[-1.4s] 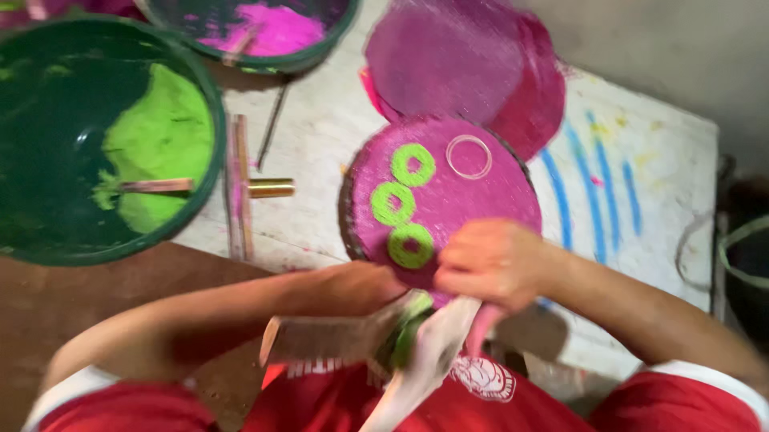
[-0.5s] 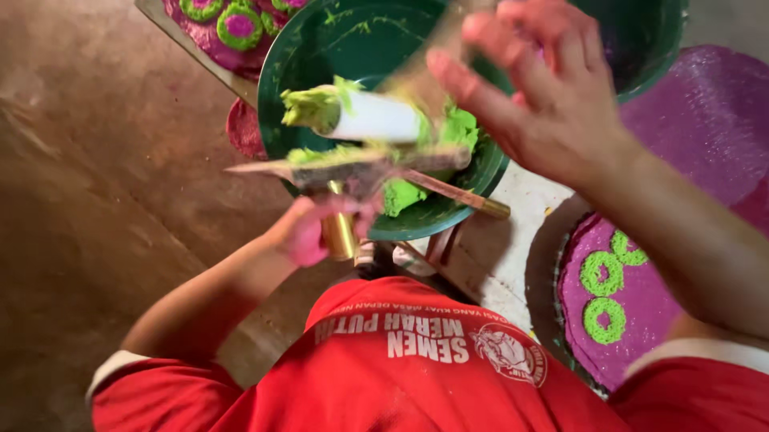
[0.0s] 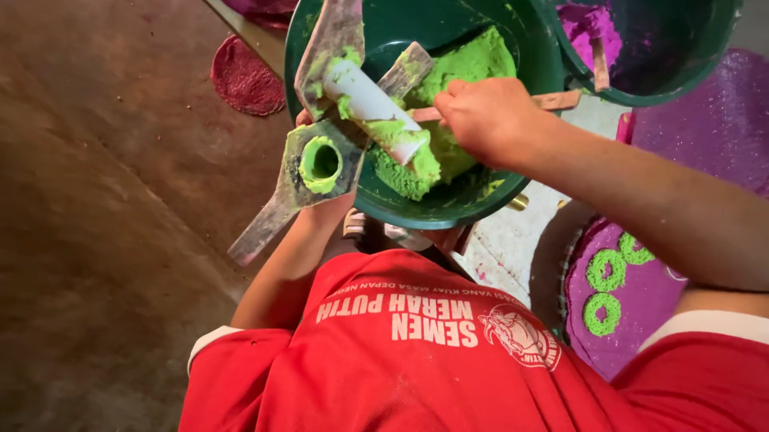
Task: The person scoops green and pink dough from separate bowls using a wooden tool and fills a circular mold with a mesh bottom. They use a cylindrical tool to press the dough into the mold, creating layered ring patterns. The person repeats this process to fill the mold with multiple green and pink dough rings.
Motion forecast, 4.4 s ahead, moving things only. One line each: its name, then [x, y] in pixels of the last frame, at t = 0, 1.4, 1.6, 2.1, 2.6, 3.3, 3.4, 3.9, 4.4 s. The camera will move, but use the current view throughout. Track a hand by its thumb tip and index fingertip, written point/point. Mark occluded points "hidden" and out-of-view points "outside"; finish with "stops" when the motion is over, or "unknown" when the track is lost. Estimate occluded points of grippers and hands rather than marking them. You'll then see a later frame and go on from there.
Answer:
wooden dough press holder with brass tube: [320, 163] [382, 121] [422, 143] [387, 108] [429, 97] [428, 147] [417, 141] [423, 144] [390, 74]
wooden press handle with white plunger: [336, 70] [417, 41] [484, 83] [443, 35] outside [498, 119] [490, 107] [494, 107] outside
wooden spatula with green dough: [493, 108] [555, 193] [549, 169] [593, 180] [514, 153] [540, 177] [556, 193] [543, 192] [440, 152]
left hand: [365, 147]/[330, 105] [390, 119]/[370, 51] [435, 149]/[447, 73] [421, 116]/[415, 64] [442, 105]/[422, 37] [452, 167]/[462, 110] [443, 177]/[452, 126] [432, 158]/[453, 108] [411, 61]/[401, 5]
right hand: [458, 121]/[455, 116] [568, 201]/[539, 193] [572, 187]/[564, 174] [591, 204]/[585, 175] [523, 182]/[521, 144] [493, 188]/[492, 171] [523, 200]/[522, 184] [494, 193]/[494, 175] [464, 179]/[457, 137]

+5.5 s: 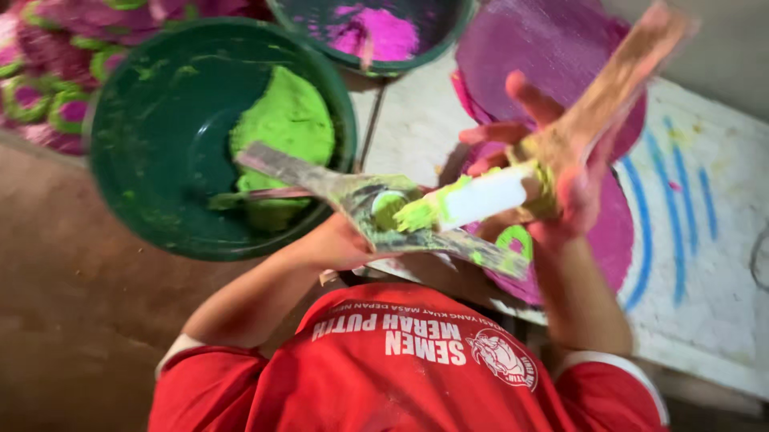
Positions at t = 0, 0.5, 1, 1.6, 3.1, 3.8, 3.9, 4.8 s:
wooden dough press holder with brass tube: [387, 214] [539, 258] [677, 248] [675, 229] [670, 248] [662, 244] [649, 241] [550, 228]
wooden press handle with white plunger: [553, 168] [607, 272] [734, 292] [731, 272] [728, 292] [714, 287] [701, 285] [599, 207]
round tray with magenta mesh mats: [553, 228] [553, 228] [532, 215] [551, 210] [552, 234] [552, 224] stops
left hand: [407, 253]/[424, 197] [582, 296]/[591, 284] [537, 136]/[522, 111] [486, 236]/[477, 215] [483, 254]/[484, 243] [474, 243]/[475, 228] [472, 230]/[463, 208] [511, 140]/[547, 129]
right hand: [581, 179]/[587, 74] [596, 294]/[646, 237] [695, 337]/[647, 290] [711, 313]/[636, 270] [695, 330]/[635, 277] [684, 326]/[625, 275] [680, 324]/[620, 275] [619, 233]/[568, 261]

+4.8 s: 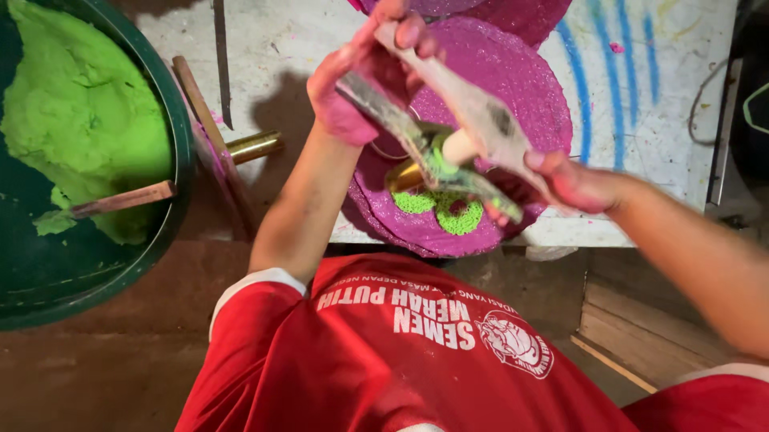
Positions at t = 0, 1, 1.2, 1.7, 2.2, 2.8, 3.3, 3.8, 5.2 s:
wooden dough press holder with brass tube: [433, 166] [419, 101] [394, 97] [481, 108] [594, 109] [466, 66] [458, 60] [436, 54] [519, 132]
wooden press handle with white plunger: [490, 125] [447, 74] [428, 73] [539, 92] [662, 121] [502, 27] [479, 28] [457, 29] [568, 139]
thin white ring mold: [392, 134] [392, 134] [392, 134] [392, 134] [431, 64] [434, 101] stops
left hand: [337, 55]/[389, 22] outside/[343, 8] outside/[321, 3] [394, 88]/[392, 39] [417, 109]/[433, 20] outside outside outside [473, 188]/[504, 109]
right hand: [522, 151]/[475, 187] [476, 96]/[488, 139] [455, 99]/[471, 145] [579, 119]/[531, 166] [702, 169]/[579, 170] [532, 43]/[516, 108] [510, 41]/[522, 92] [482, 47]/[495, 90] [561, 222]/[548, 202]

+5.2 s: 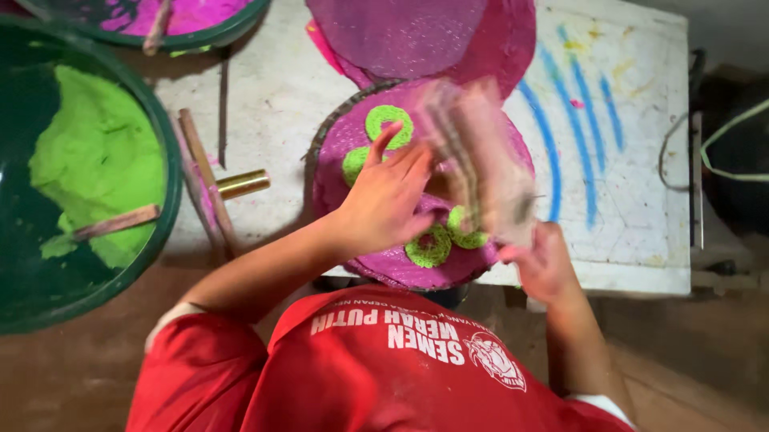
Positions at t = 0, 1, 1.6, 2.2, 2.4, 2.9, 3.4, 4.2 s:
wooden dough press holder with brass tube: [463, 174] outside outside outside outside outside outside outside
wooden press handle with white plunger: [505, 180] [32, 301] outside outside outside outside outside outside
wooden spatula with green dough: [114, 223] [114, 223] [109, 191] [166, 224] [173, 211] [41, 160] outside outside
left hand: [428, 224]/[443, 155] outside outside outside outside outside outside outside
right hand: [501, 252]/[497, 237] [58, 247]/[16, 234] [80, 245]/[62, 237] [153, 248]/[115, 248] [139, 239]/[130, 244] [17, 223]/[6, 221] outside outside

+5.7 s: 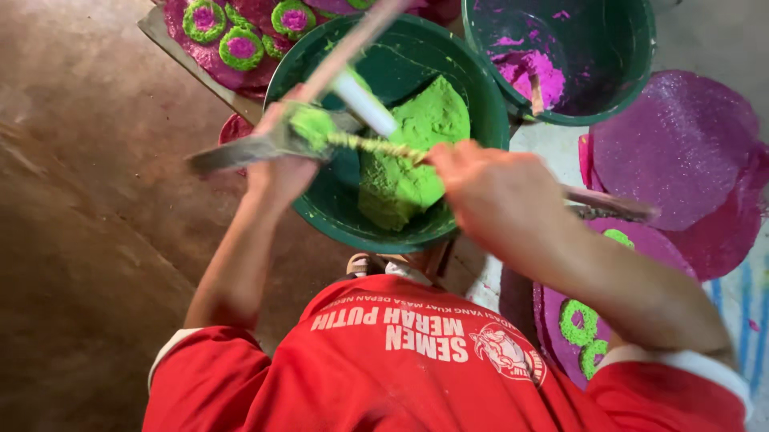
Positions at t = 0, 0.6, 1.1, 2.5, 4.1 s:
wooden dough press holder with brass tube: [300, 132] [336, 112] [322, 96] [738, 381] [643, 308]
wooden press handle with white plunger: [330, 70] [333, 19] [380, 7] outside [682, 310]
wooden spatula with green dough: [487, 172] [410, 144] [400, 203] stops
left hand: [333, 139]/[307, 88] [344, 110]/[329, 81] [352, 139]/[356, 102] outside unknown
right hand: [444, 179]/[439, 164] [413, 159]/[402, 130] [439, 175]/[435, 127] outside/[678, 417] [708, 344]/[670, 374]

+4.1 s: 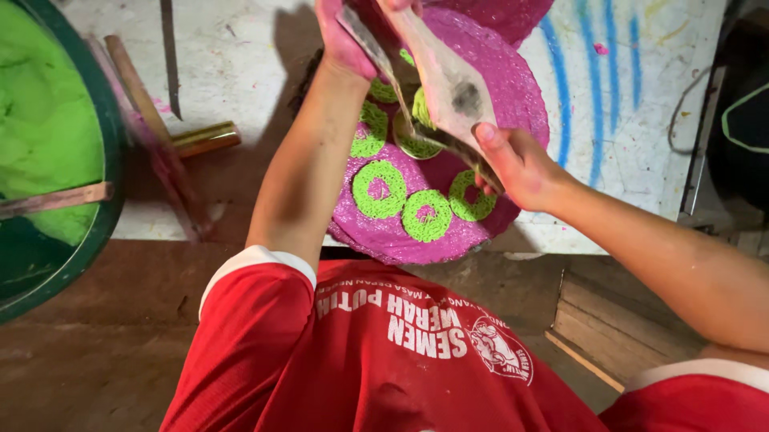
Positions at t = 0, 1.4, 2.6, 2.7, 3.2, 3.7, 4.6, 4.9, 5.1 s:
wooden dough press holder with brass tube: [421, 120] [554, 163] [478, 121] [483, 129] [629, 130] [625, 135] [479, 80] [487, 59] [477, 61]
wooden press handle with white plunger: [459, 96] [613, 168] [508, 109] [511, 117] [681, 133] [672, 141] [504, 59] [513, 39] [501, 42]
thin white ring mold: [418, 132] [418, 132] [418, 132] [418, 132] [486, 132] [473, 75] [479, 85] stops
right hand: [488, 129]/[481, 175] [651, 213]/[558, 212] [533, 133]/[529, 174] [536, 139]/[533, 182] [717, 181]/[622, 191] [706, 185]/[612, 192] [538, 70]/[546, 118] [543, 56]/[540, 83] [531, 62]/[527, 88]

